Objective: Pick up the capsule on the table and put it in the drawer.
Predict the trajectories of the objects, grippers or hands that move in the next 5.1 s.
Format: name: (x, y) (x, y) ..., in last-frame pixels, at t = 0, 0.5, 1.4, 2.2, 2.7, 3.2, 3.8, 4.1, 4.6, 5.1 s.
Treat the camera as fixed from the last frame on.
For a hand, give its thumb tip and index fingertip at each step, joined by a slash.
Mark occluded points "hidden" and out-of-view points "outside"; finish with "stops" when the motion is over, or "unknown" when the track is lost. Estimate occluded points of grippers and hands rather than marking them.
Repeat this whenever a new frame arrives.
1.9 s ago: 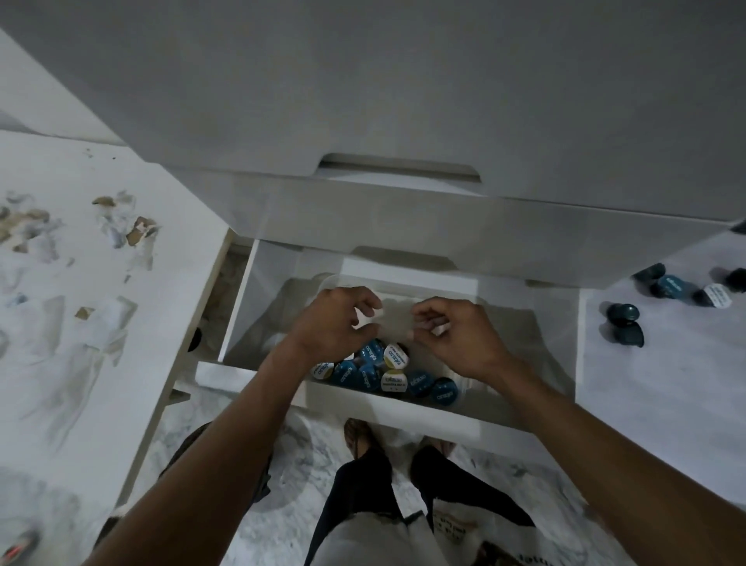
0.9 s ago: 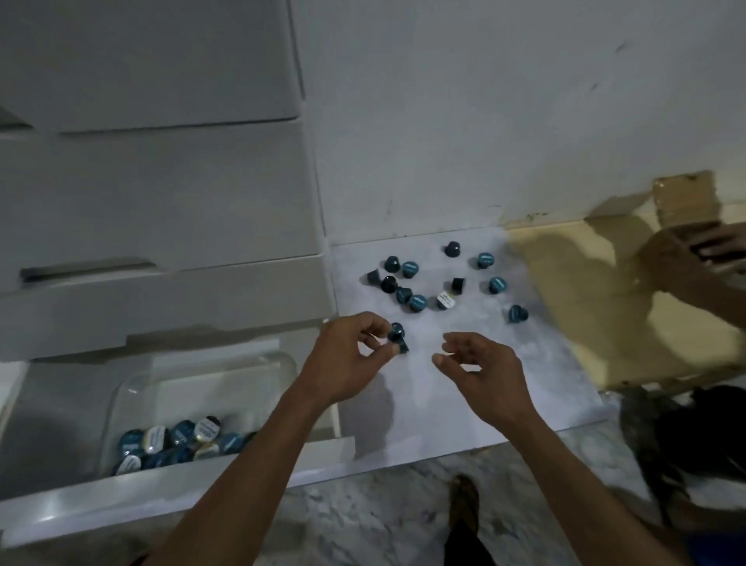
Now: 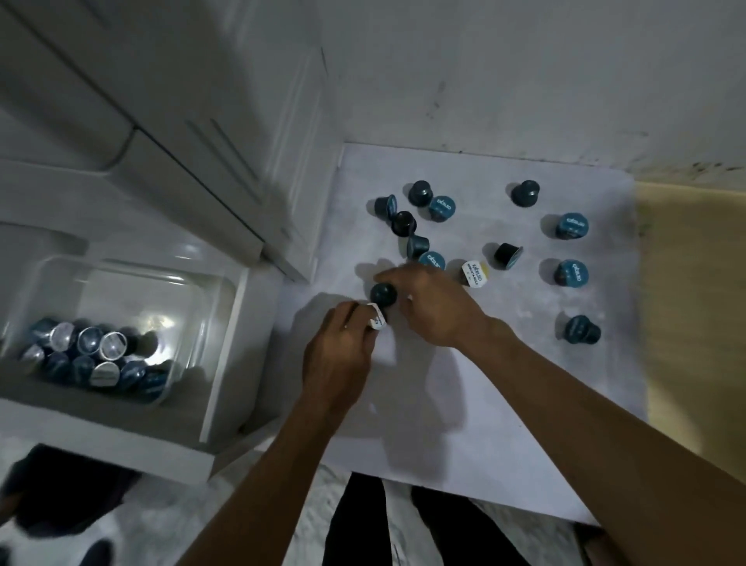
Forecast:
white-lidded coffee capsule: (374, 315) (366, 317) (367, 316) (295, 337) outside (62, 318) (138, 316) (138, 322) (134, 335) (133, 350)
white-lidded coffee capsule: (384, 294) (392, 295) (413, 309) (363, 308) (26, 401) (109, 331) (155, 330) (155, 332) (153, 339) (144, 357)
left hand: (370, 327)/(373, 316) (368, 329)/(359, 319) (373, 328)/(359, 313) (297, 358)/(279, 331) outside (63, 335)/(47, 322) (136, 328)/(126, 314) (134, 340)/(127, 321) (137, 332)/(129, 320) (139, 346)/(143, 330)
right hand: (403, 300)/(381, 287) (394, 302)/(388, 287) (411, 322)/(421, 304) (359, 327)/(372, 300) (14, 432)/(21, 411) (98, 347)/(108, 336) (149, 338)/(157, 330) (145, 345)/(155, 330) (154, 336)/(156, 332) (149, 350)/(149, 345)

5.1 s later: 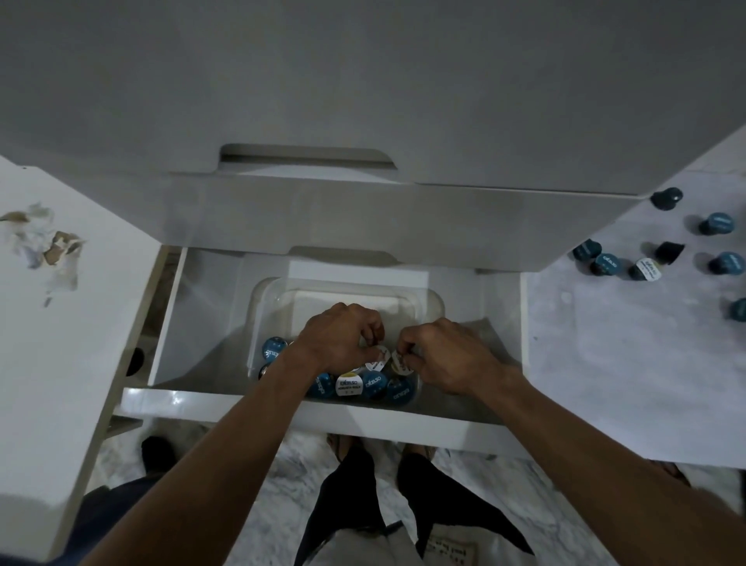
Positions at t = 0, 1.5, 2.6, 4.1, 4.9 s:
white-lidded coffee capsule: (378, 358) (358, 357) stops
white-lidded coffee capsule: (401, 362) (383, 355) stops
teal coffee capsule: (727, 264) (727, 264) (736, 264) (717, 315) (256, 332)
teal coffee capsule: (739, 309) (739, 309) outside outside (368, 321)
left hand: (385, 354)/(381, 339) outside outside (738, 338)/(737, 316) (263, 346)/(254, 330)
right hand: (405, 355)/(399, 351) outside outside outside (367, 347)/(369, 333)

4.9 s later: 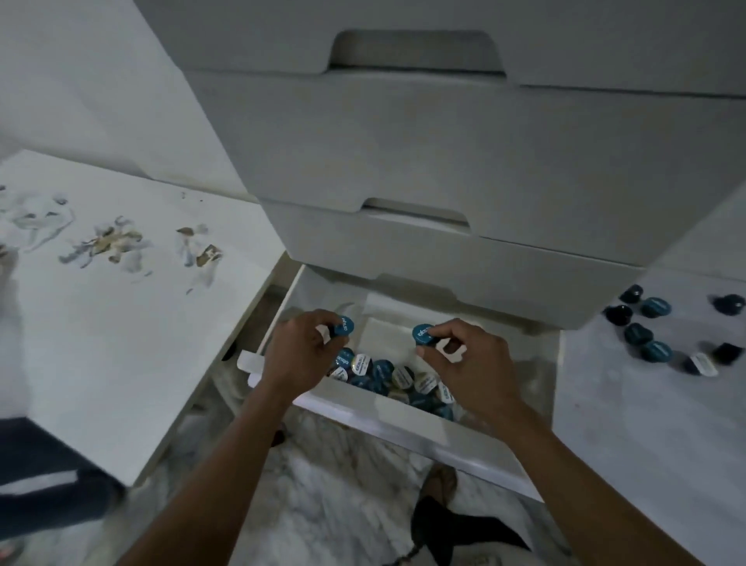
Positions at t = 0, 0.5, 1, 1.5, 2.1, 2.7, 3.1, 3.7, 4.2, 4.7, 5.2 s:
teal coffee capsule: (342, 327) (352, 322) (352, 327) (349, 334) (351, 340) (351, 340) (351, 340) hidden hidden hidden hidden
teal coffee capsule: (424, 335) (378, 330) (372, 332) (368, 342) (365, 344) (365, 344) (365, 344) hidden hidden hidden hidden
white-lidded coffee capsule: (701, 364) (701, 364) (701, 364) (701, 364) (701, 364) (701, 364) (701, 364) (701, 364) (706, 373) (707, 378) (727, 380)
teal coffee capsule: (727, 354) (727, 354) (727, 354) (727, 354) (727, 354) (727, 354) (727, 354) (727, 354) (726, 366) (744, 382) outside
left hand: (344, 337)/(341, 324) (353, 330)/(355, 319) (351, 334)/(353, 328) (341, 337)/(347, 332) (356, 323)/(362, 310) (567, 384)/(565, 369) outside/(743, 433) (718, 387)/(713, 359) (719, 379)/(709, 368) (721, 388)/(701, 370) (745, 391)/(728, 375)
right hand: (420, 352)/(425, 341) (377, 340)/(377, 329) (379, 344)/(375, 334) (386, 349)/(371, 342) (385, 332)/(393, 311) (630, 418)/(644, 399) outside outside (731, 369)/(723, 354) (741, 398)/outside outside

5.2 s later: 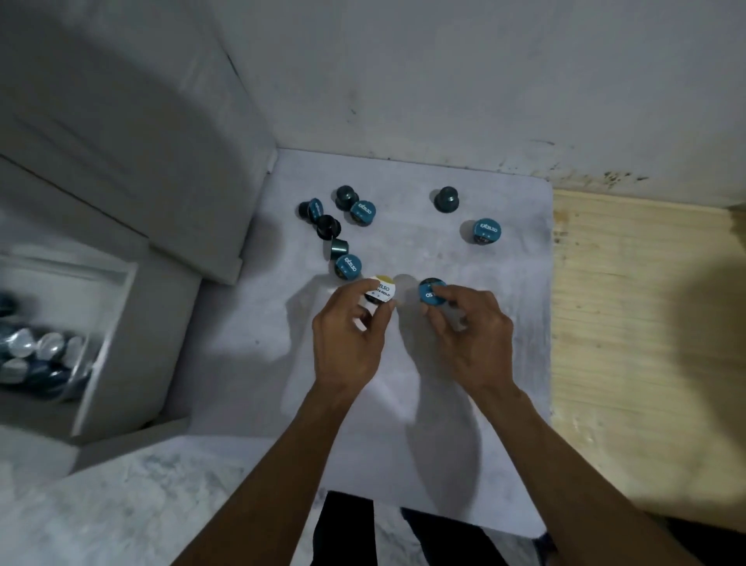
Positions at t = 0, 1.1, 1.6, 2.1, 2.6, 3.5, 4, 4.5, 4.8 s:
white-lidded coffee capsule: (380, 289) outside outside (6, 298) outside stops
teal coffee capsule: (432, 292) outside (21, 303) (32, 301) (40, 311) (32, 314) stops
left hand: (390, 300)/(379, 283) outside outside outside outside outside outside (296, 387)/(304, 346) (416, 295)/(414, 261)
right hand: (432, 308)/(439, 293) outside (4, 317)/(10, 302) (19, 315)/(19, 299) (47, 320)/(31, 304) outside outside (402, 436)/(442, 400) (540, 333)/(570, 302)

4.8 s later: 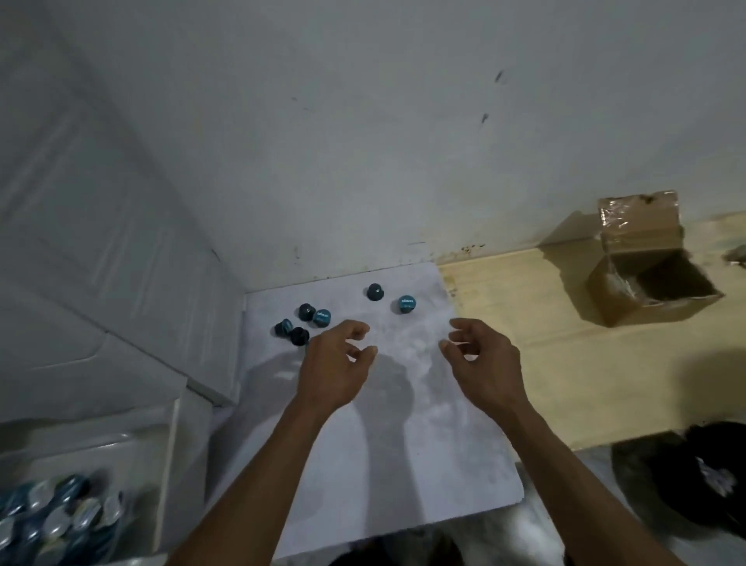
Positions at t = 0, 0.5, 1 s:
left hand: (375, 347)/(368, 330) (378, 292)/(372, 272) (378, 289)/(375, 282)
right hand: (443, 342)/(451, 323) (409, 300)/(416, 285) (398, 303)/(403, 300)

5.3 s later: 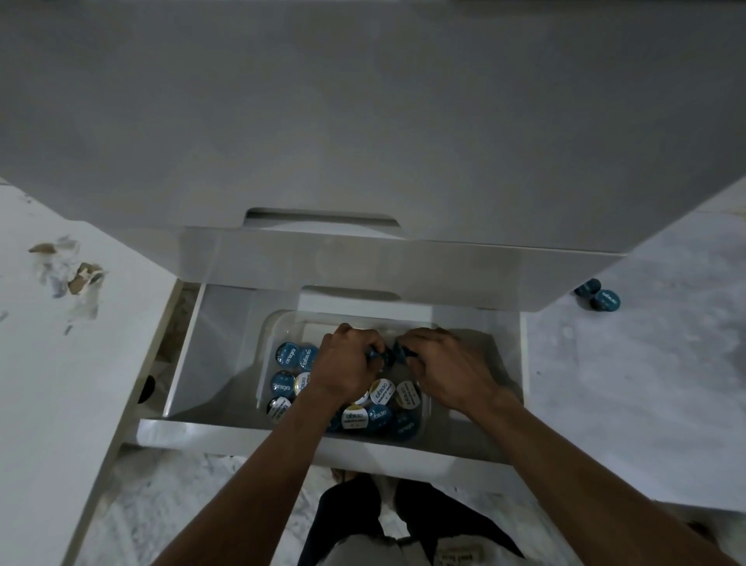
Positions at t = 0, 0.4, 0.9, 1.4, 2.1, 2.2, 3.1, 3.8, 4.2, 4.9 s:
teal coffee capsule: (378, 354) (378, 355) (380, 359) (391, 363) (411, 371) (411, 371) hidden hidden hidden hidden
teal coffee capsule: (402, 351) (404, 358) (408, 362) (417, 367) (431, 373) (431, 373) hidden hidden hidden hidden
teal coffee capsule: (605, 300) (605, 300) (605, 300) (605, 300) (605, 300) (605, 300) (606, 301) (604, 304) (635, 300) (641, 304)
left hand: (378, 358)/(385, 348) (382, 355)/(386, 347) (384, 353)/(382, 345) (419, 373)/(409, 354) (704, 354)/(690, 330) (681, 336)/(672, 316) (607, 274)/(599, 286) (605, 279)/(600, 276) (599, 297)/(595, 283) (609, 303)/(600, 288)
right hand: (413, 356)/(397, 341) (413, 362)/(397, 346) (409, 360)/(398, 342) (453, 381)/(462, 349) outside outside (607, 309)/(613, 302) (601, 309)/(603, 299) (631, 310)/(639, 296) (643, 315)/(649, 302)

